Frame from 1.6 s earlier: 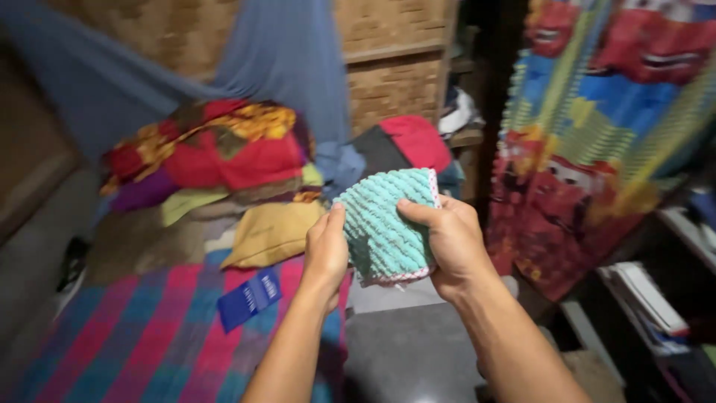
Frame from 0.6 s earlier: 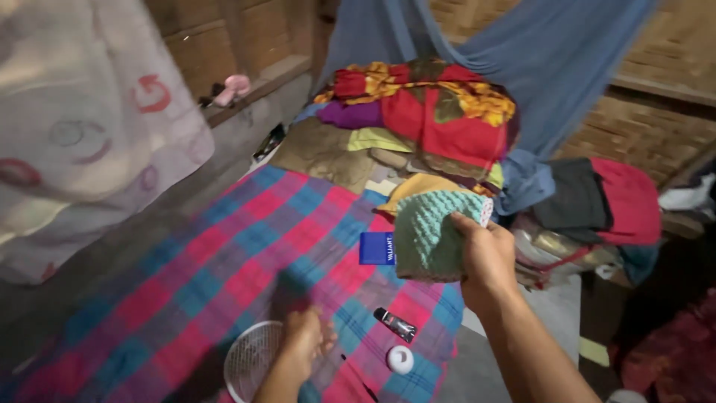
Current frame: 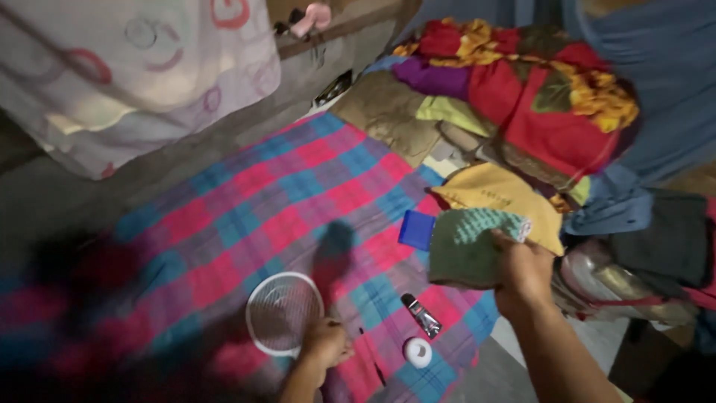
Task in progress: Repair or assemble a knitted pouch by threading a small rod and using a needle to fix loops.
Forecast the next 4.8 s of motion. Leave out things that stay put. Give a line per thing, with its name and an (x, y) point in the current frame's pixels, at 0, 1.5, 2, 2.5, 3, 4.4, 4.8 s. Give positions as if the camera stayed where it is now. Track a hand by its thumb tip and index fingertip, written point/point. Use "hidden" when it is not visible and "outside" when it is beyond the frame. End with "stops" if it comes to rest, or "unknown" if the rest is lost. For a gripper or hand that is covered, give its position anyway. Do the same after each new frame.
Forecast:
mint green knitted cloth with pink trim: (470, 246) (430, 267) (440, 257) (436, 175) (487, 97) (492, 102) (487, 97)
ballpoint pen with black cap: (373, 357) (364, 307) (380, 254) (412, 148) (495, 81) (475, 77) (484, 74)
left hand: (339, 328)/(347, 327) (383, 371)/(382, 371) (367, 275)/(363, 273) (385, 151)/(385, 152) (469, 110)/(465, 99) (453, 91)/(449, 96) (456, 90)/(449, 114)
right hand: (495, 231)/(495, 221) (447, 255)/(442, 257) (453, 244)/(449, 247) (454, 159)/(446, 160) (504, 96)/(492, 91) (520, 93)/(517, 80) (524, 87)/(514, 74)

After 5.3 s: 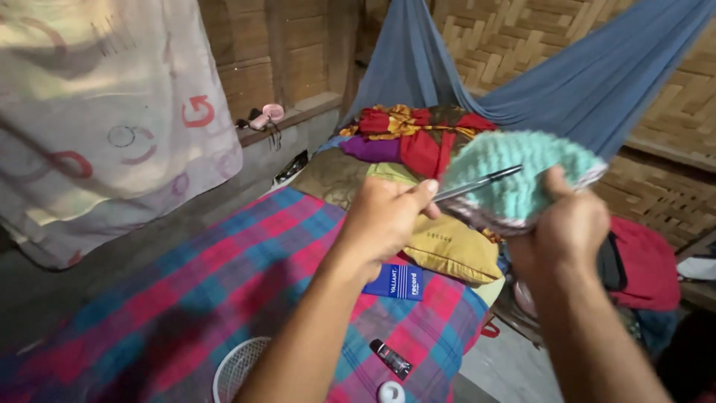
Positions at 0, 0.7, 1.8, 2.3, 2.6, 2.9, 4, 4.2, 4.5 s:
mint green knitted cloth with pink trim: (517, 179) (501, 197) (581, 189) (605, 207) (621, 196) outside outside outside outside
ballpoint pen with black cap: (472, 186) (492, 187) (514, 191) (612, 163) (644, 187) (695, 225) outside outside outside
left hand: (436, 188)/(433, 219) (465, 186)/(454, 190) (484, 192)/(472, 218) (564, 186)/(532, 214) (615, 202)/(578, 212) (662, 222)/(626, 248) outside outside outside
right hand: (552, 163)/(539, 146) (544, 185)/(529, 164) (619, 181)/(598, 157) outside/(631, 150) (703, 203)/(638, 179) outside outside outside outside

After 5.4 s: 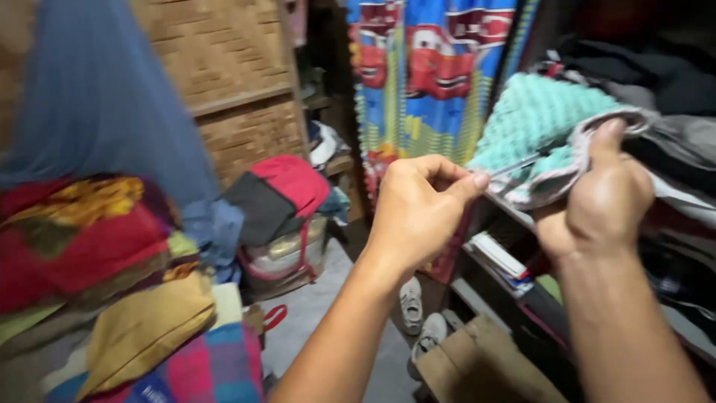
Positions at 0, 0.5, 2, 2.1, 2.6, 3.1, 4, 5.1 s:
mint green knitted cloth with pink trim: (543, 138) (696, 93) (597, 73) (616, 81) (619, 93) (635, 114) (532, 105) (476, 111)
ballpoint pen with black cap: (512, 168) (612, 121) (545, 83) (541, 81) (546, 84) (574, 100) hidden hidden
left hand: (484, 174)/(471, 190) (563, 115)/(549, 154) (521, 80)/(500, 119) (509, 81)/(500, 108) (508, 90)/(525, 88) (564, 79)/(565, 90) (601, 8)/(605, 32) (585, 11)/(555, 38)
right hand: (620, 116)/(570, 99) outside (683, 49)/(647, 39) (694, 50)/(656, 37) (704, 65)/(671, 62) outside/(690, 89) (602, 54)/(572, 72) (520, 56)/(497, 77)

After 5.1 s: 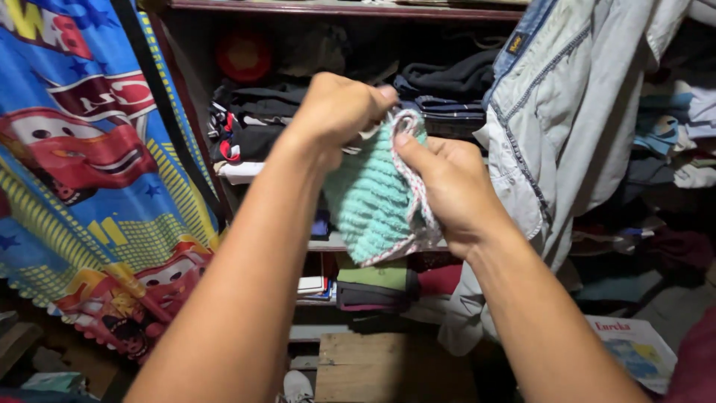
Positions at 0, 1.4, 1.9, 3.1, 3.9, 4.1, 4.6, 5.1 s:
mint green knitted cloth with pink trim: (380, 193) (385, 214) (385, 221) (383, 207) (381, 209) (383, 196) (369, 200) (364, 224)
ballpoint pen with black cap: hidden (383, 120) (379, 131) (383, 111) (382, 112) (387, 116) (370, 127) (357, 148)
left hand: (392, 93)/(381, 115) (378, 75)/(390, 94) (364, 88)/(381, 94) (388, 102)/(400, 111) (383, 88)/(378, 105) (392, 95)/(381, 111) (371, 90)/(364, 106) (346, 103)/(344, 114)
right hand: (399, 135)/(380, 158) (408, 157)/(390, 177) (402, 164)/(388, 186) (397, 149)/(379, 165) (390, 151)/(375, 167) (391, 150)/(376, 165) (379, 157)/(368, 178) (377, 177)/(364, 196)

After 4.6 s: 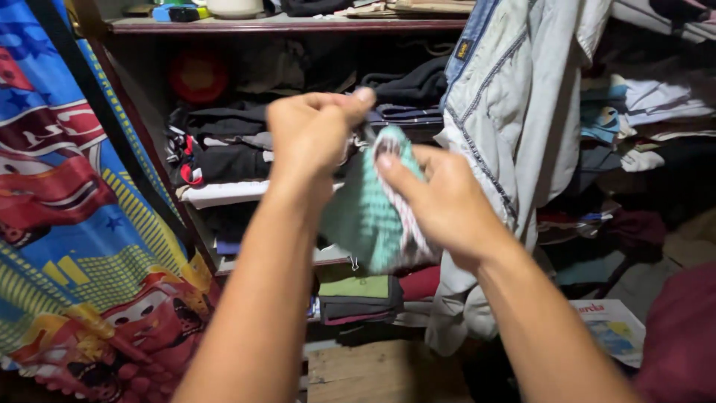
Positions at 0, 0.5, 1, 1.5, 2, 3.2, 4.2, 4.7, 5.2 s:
mint green knitted cloth with pink trim: (375, 204) (371, 227) (363, 234) (371, 231) (370, 192) (365, 197) (361, 187) (365, 182) (360, 192)
ballpoint pen with black cap: (368, 130) (356, 151) (348, 152) (352, 160) (340, 135) (317, 133) (325, 128) (328, 133) (326, 137)
left hand: (367, 93)/(361, 110) (342, 108)/(340, 119) (333, 117)/(340, 120) (349, 129)/(346, 143) (324, 113)/(328, 116) (280, 107)/(287, 96) (316, 121)/(327, 116) (324, 111)/(320, 136) (313, 120)/(317, 118)
right hand: (382, 160)/(371, 181) (380, 179)/(368, 200) (372, 181)/(362, 207) (369, 184)/(361, 205) (360, 156)/(361, 172) (345, 151)/(354, 174) (341, 148)/(348, 170) (346, 144)/(354, 165) (341, 153)/(345, 169)

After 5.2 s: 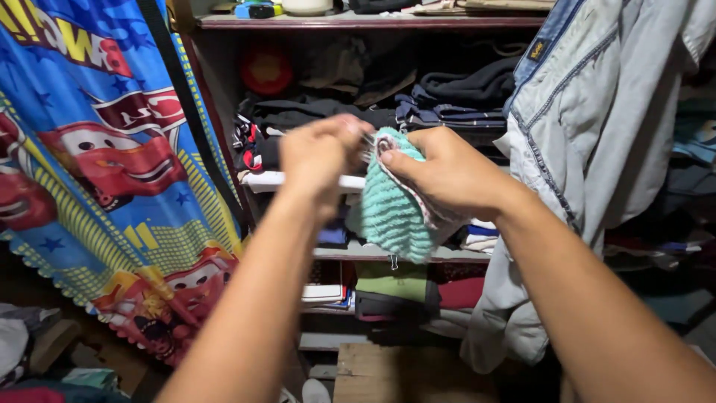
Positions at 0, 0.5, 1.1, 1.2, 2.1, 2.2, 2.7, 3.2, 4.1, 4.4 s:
mint green knitted cloth with pink trim: (397, 199) (392, 199) (392, 198) (392, 192) (399, 203) (393, 204) (396, 209) (401, 210) (398, 208) (395, 216)
ballpoint pen with black cap: (368, 141) (355, 140) (351, 135) (352, 135) (360, 140) (361, 141) (357, 136) (359, 136) (362, 136) (359, 141)
left hand: (357, 124)/(361, 122) (335, 115)/(339, 119) (332, 102)/(334, 113) (362, 114)/(368, 116) (369, 124)/(370, 122) (340, 104)/(339, 112) (328, 93)/(332, 104) (327, 94)/(339, 109) (330, 94)/(344, 108) (329, 97)/(343, 114)
right hand: (383, 159)/(384, 175) (383, 159)/(383, 174) (376, 153)/(374, 169) (376, 149)/(377, 167) (385, 154)/(382, 175) (387, 159)/(383, 178) (389, 165)/(386, 182) (389, 164)/(389, 178) (390, 162)/(387, 183) (392, 171)/(388, 191)

